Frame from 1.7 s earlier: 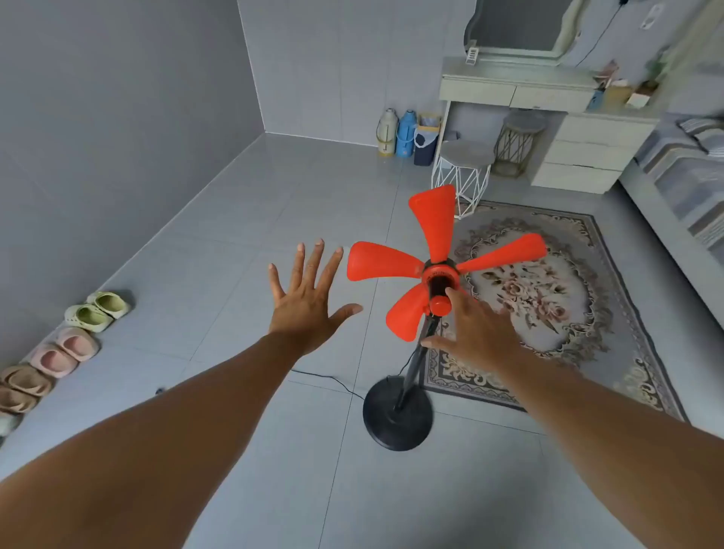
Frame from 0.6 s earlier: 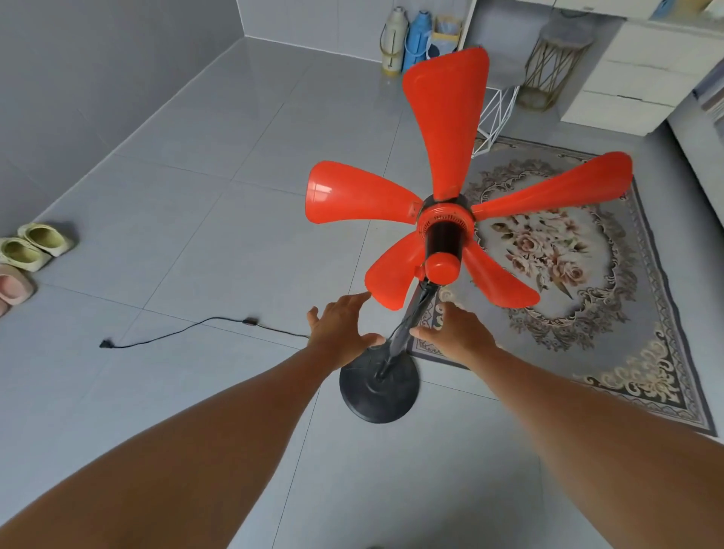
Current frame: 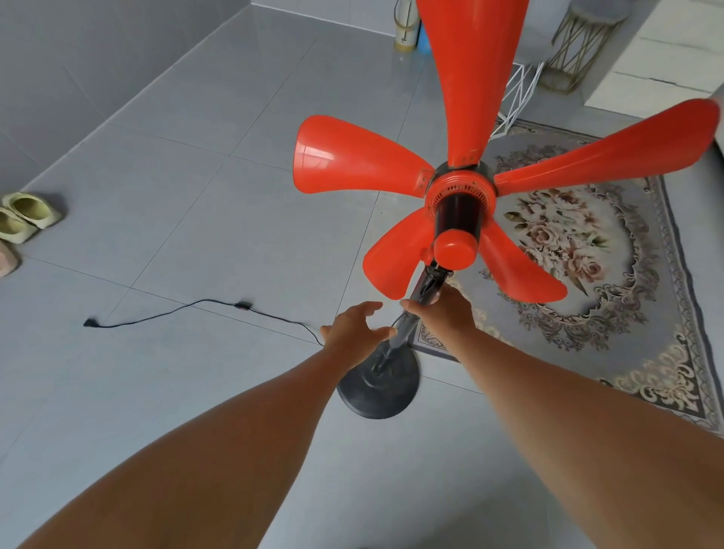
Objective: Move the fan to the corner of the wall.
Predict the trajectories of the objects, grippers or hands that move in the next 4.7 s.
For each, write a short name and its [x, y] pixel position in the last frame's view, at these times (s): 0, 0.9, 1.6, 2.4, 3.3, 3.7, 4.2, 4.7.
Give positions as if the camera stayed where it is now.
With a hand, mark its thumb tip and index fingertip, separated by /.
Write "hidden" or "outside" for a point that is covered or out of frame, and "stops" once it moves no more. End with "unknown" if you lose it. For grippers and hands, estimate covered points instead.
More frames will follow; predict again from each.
red-bladed pedestal fan: [457, 221] [447, 223] outside outside outside outside outside outside
black power cord with plug: [242, 306] [242, 306] [200, 289] [178, 64] [111, 30] outside outside outside
left hand: [395, 324]/[382, 301] [399, 328]/[388, 308] [320, 248]/[310, 261] outside outside outside outside outside
right hand: [399, 298]/[421, 289] [396, 299]/[416, 296] [290, 186]/[319, 184] outside outside outside outside outside

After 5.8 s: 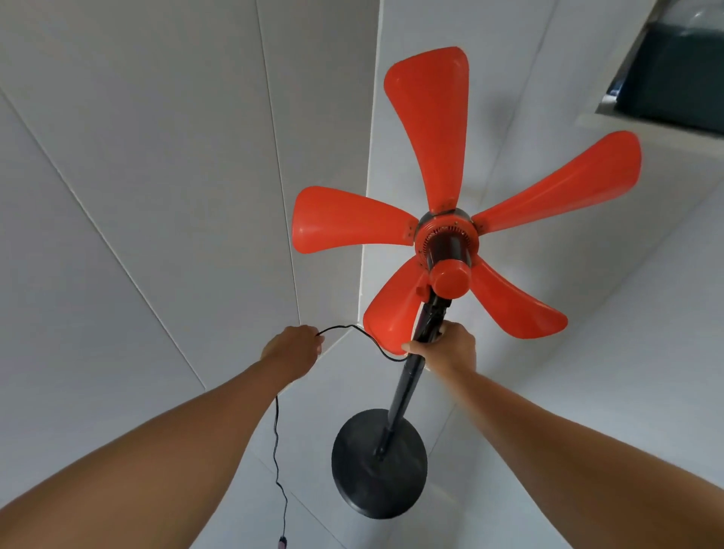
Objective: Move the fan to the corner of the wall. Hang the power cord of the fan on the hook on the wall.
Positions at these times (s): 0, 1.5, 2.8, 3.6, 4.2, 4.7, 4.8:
red-bladed pedestal fan: [448, 255] [368, 239] [350, 242] stops
black power cord with plug: [276, 413] [329, 322] [336, 326] [346, 318] [363, 305] [366, 283] [367, 269]
left hand: [307, 339]/[313, 346] [334, 288]/[337, 294] [332, 294]/[334, 299] [336, 288]/[342, 294] [344, 267]/[350, 279] [352, 266]/[361, 267] [342, 253]/[348, 251]
right hand: [399, 342]/[418, 337] [366, 278]/[371, 276] [351, 273]/[356, 272] [358, 282]/[372, 277] [357, 280]/[357, 289] [359, 235]/[355, 257] [360, 238]/[354, 268]

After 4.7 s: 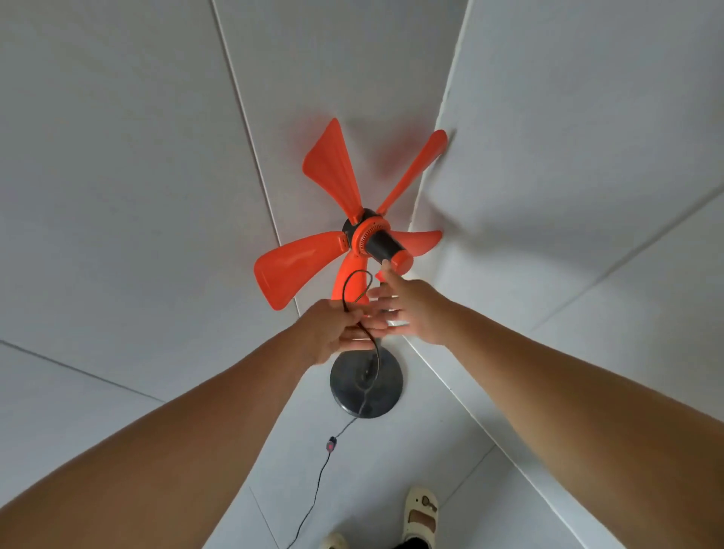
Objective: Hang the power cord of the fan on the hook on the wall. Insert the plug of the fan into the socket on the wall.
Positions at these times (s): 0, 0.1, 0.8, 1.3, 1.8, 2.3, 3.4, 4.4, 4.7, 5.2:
black power cord with plug: [376, 351] [382, 327] [429, 265] [520, 191] [547, 173] [493, 142] outside outside hidden hidden
left hand: [358, 313]/[374, 315] [343, 288]/[356, 285] [398, 224]/[418, 231] [511, 249]/[511, 238] [464, 90]/[501, 86] [407, 161]/[407, 182] outside unknown
right hand: [380, 264]/[367, 297] [377, 276]/[355, 326] [438, 173]/[415, 219] [508, 69]/[480, 96] [564, 90]/[500, 191] [605, 110]/[575, 139] outside unknown

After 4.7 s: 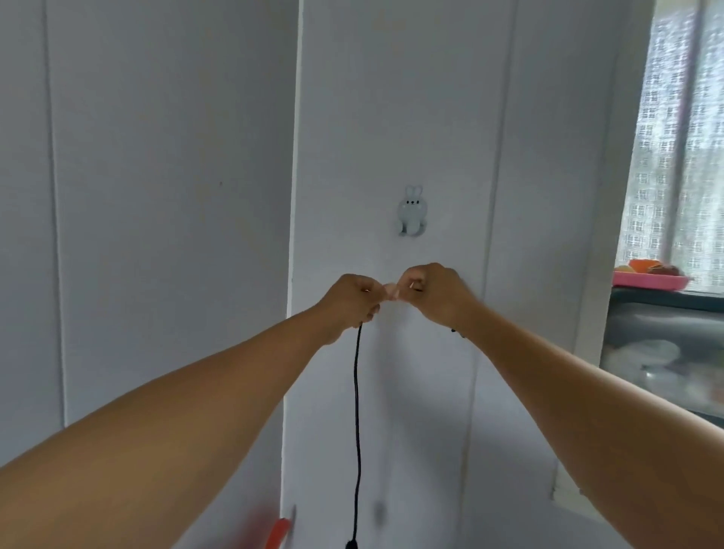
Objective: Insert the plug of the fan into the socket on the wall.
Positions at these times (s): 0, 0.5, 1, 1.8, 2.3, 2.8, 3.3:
black power cord with plug: [356, 362] [343, 325] [352, 321] [384, 318] [385, 320] [386, 322] [390, 328]
left hand: [396, 285]/[393, 302] [352, 233]/[364, 242] [383, 246]/[378, 254] [386, 242]/[396, 249] [397, 251]/[404, 259] [396, 267]/[402, 270] [396, 271]/[395, 276]
right hand: [389, 287]/[399, 296] [398, 256]/[402, 254] [409, 211]/[424, 207] [409, 194]/[414, 185] [404, 203]/[409, 197] [405, 206]/[414, 197] [422, 230]/[432, 214]

